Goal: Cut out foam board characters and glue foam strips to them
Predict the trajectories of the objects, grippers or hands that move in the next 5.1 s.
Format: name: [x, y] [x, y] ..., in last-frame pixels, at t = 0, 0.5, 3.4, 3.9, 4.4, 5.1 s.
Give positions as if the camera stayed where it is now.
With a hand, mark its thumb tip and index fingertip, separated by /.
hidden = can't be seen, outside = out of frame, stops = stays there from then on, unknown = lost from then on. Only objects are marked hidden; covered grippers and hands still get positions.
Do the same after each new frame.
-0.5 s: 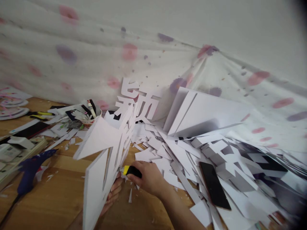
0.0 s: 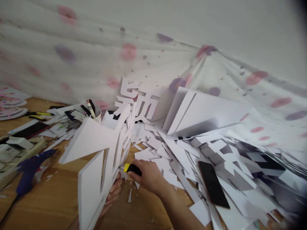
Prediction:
white foam board character 颖: hidden hidden [94, 159] [101, 159] [136, 152] [136, 148]
black and yellow utility knife: [134, 169] [154, 164] [168, 171] stops
right hand: [129, 174]/[131, 168] [152, 166]/[155, 162] [138, 172]/[137, 165] [136, 174]/[137, 165] [142, 174]/[124, 190] [142, 178]/[140, 183]

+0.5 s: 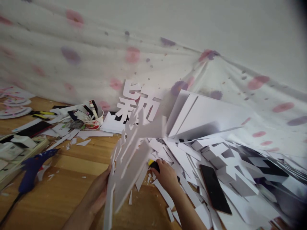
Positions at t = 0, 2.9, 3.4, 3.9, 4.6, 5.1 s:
white foam board character 颖: hidden [96, 159] [103, 159] [138, 153] [137, 149] [147, 137]
black and yellow utility knife: [155, 166] [170, 173] stops
right hand: [153, 168]/[156, 164] [139, 173]/[139, 166] [138, 175]/[139, 166] [143, 176]/[125, 191] [143, 179]/[141, 184] [151, 168]/[146, 165]

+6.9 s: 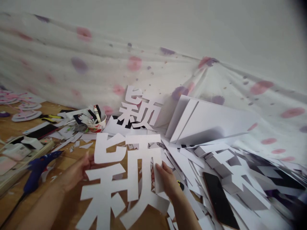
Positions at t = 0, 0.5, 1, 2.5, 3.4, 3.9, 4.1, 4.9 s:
white foam board character 颖: [124, 179] [131, 176] [133, 176] [130, 174] [106, 144] [111, 141] [116, 140] [119, 138]
black and yellow utility knife: [179, 185] [179, 185] [179, 185] [179, 185] [179, 185] [159, 176] [145, 171] [119, 162]
left hand: [92, 151]/[104, 157] [112, 149]/[113, 145] [115, 151]/[114, 150] [109, 155]/[110, 154] [86, 146]/[87, 140] [93, 157]/[94, 148] [98, 158]/[98, 151] [102, 161]/[102, 152]
right hand: [156, 164]/[156, 167] [159, 157]/[160, 161] [159, 157]/[160, 162] [161, 160]/[161, 164] [162, 166]/[163, 168] [161, 175]/[162, 169] [149, 171]/[149, 163] [121, 164]/[124, 155]

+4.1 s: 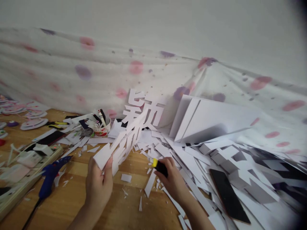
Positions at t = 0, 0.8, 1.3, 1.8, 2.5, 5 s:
black and yellow utility knife: [161, 168] [142, 160] [140, 158] [141, 158] [142, 158] [182, 169]
right hand: [158, 170]/[157, 163] [132, 165]/[134, 156] [133, 165]/[134, 154] [135, 163]/[135, 154] [137, 160]/[135, 160] [132, 229]/[140, 194]

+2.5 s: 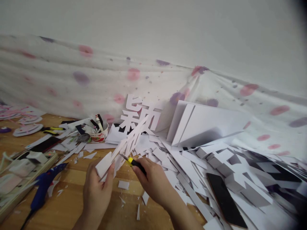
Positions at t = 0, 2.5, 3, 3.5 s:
white foam board character 颖: [123, 147] hidden hidden [119, 180]
black and yellow utility knife: [139, 166] [180, 176] stops
right hand: [134, 166]/[133, 166] outside/[137, 202] [186, 205]/[186, 191] [156, 126]/[157, 127]

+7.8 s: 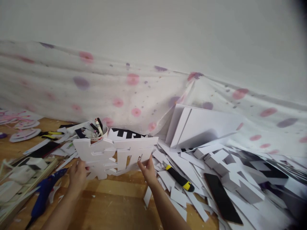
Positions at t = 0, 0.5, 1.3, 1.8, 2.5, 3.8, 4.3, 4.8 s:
white foam board character 颖: [115, 157] [118, 155] [120, 153] [120, 153] [119, 154] [118, 162] [119, 164] [122, 167]
white foam board character 颖: [116, 155] [118, 153] [121, 151] [121, 151] [120, 152] [119, 163] [120, 166] [122, 168]
right hand: [139, 160]/[142, 153] [139, 159]/[142, 151] [139, 158]/[143, 151] [139, 158]/[143, 152] [140, 158]/[144, 150] [145, 156]/[141, 154] [145, 159]/[142, 155] [146, 159]/[144, 154]

